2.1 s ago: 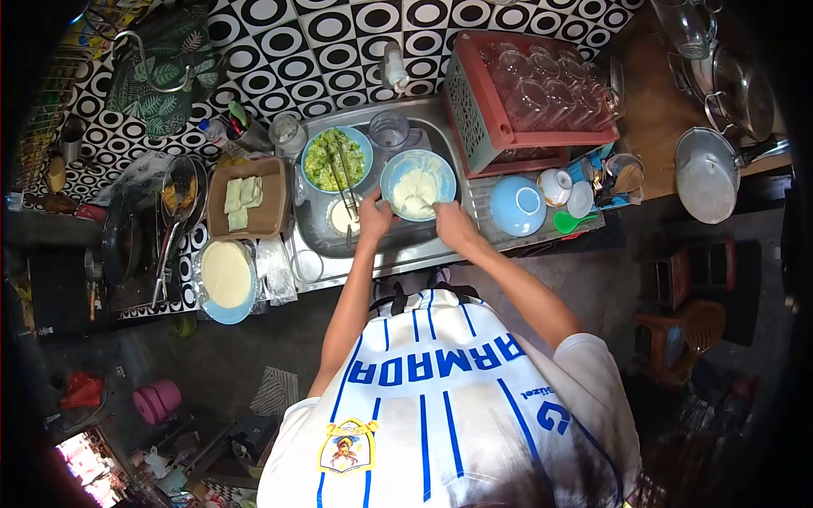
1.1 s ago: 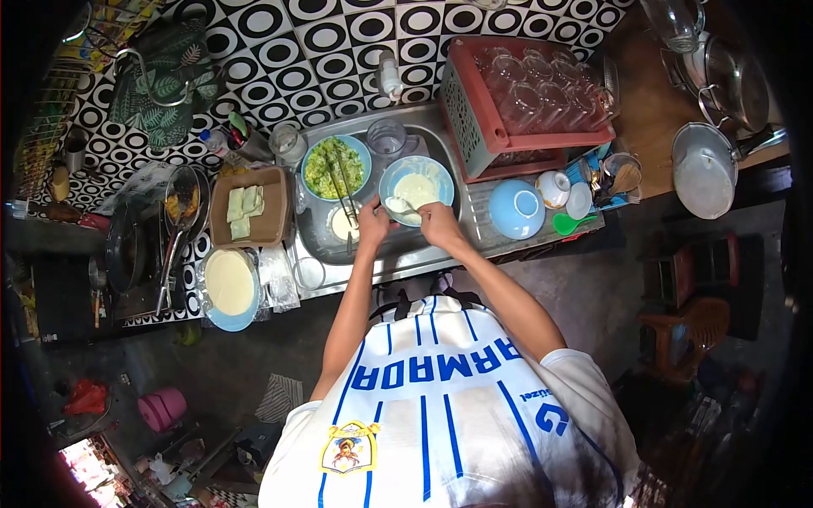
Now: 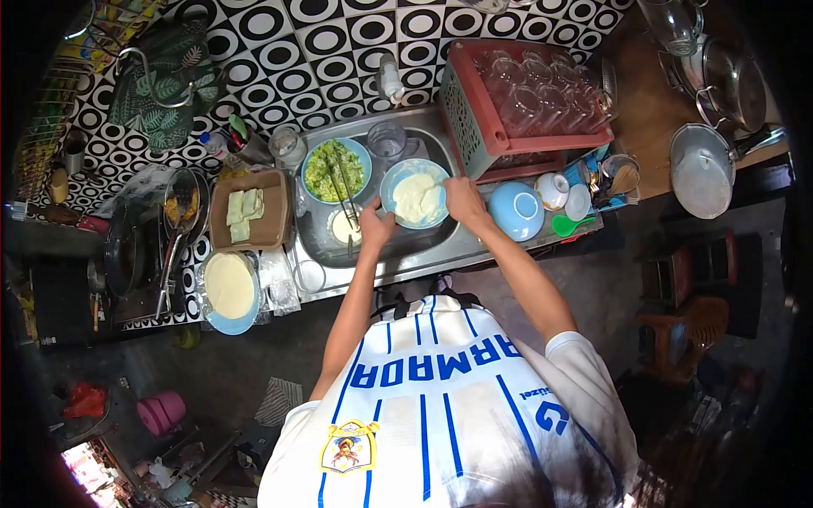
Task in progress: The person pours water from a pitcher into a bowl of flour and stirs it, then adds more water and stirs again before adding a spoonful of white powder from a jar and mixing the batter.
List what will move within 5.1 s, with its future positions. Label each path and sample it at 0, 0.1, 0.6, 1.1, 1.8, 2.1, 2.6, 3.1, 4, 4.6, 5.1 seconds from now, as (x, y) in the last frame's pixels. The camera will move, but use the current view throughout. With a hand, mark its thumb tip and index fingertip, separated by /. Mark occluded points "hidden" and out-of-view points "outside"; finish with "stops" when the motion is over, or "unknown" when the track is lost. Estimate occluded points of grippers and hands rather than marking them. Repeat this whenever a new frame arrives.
metal spoon: (436, 187) (434, 209) (440, 186) (408, 175) (407, 174) (400, 215) (436, 196) (426, 195) (438, 202) (431, 210) (426, 211)
right hand: (447, 193)/(446, 194) (446, 208)/(444, 210) (457, 196)/(450, 190) (428, 175)/(417, 168) (420, 170)/(415, 166) (409, 232)/(413, 229) (450, 198)/(445, 196) (445, 203)/(440, 200) (453, 197)/(449, 198) (447, 199)/(443, 202) (444, 205)/(439, 207)

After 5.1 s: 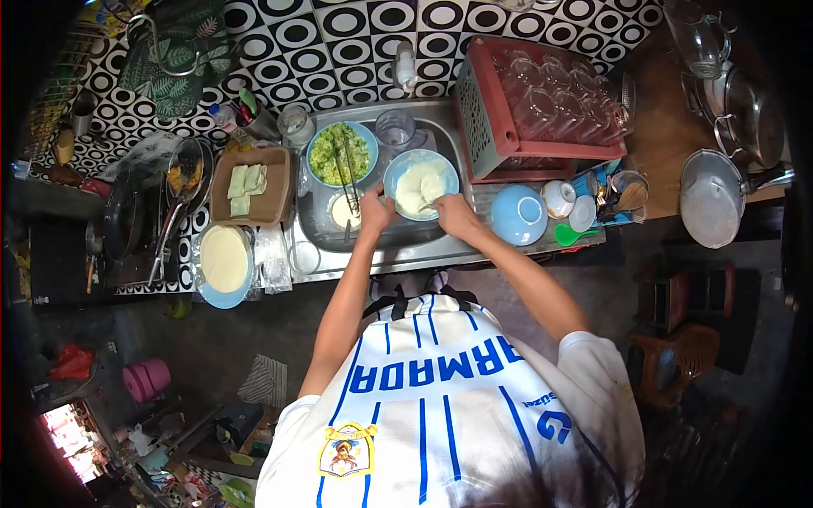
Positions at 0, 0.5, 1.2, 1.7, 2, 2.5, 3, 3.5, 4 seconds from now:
metal spoon: (428, 204) (425, 204) (427, 206) (419, 194) (431, 210) (401, 180) (416, 175) (421, 202) (431, 196)
right hand: (447, 201)/(442, 201) (443, 202)/(438, 204) (442, 205)/(441, 206) (432, 192)/(432, 198) (445, 205)/(446, 208) (407, 177)/(407, 175) (430, 177)/(432, 172) (438, 208)/(434, 206) (450, 207)/(444, 200)

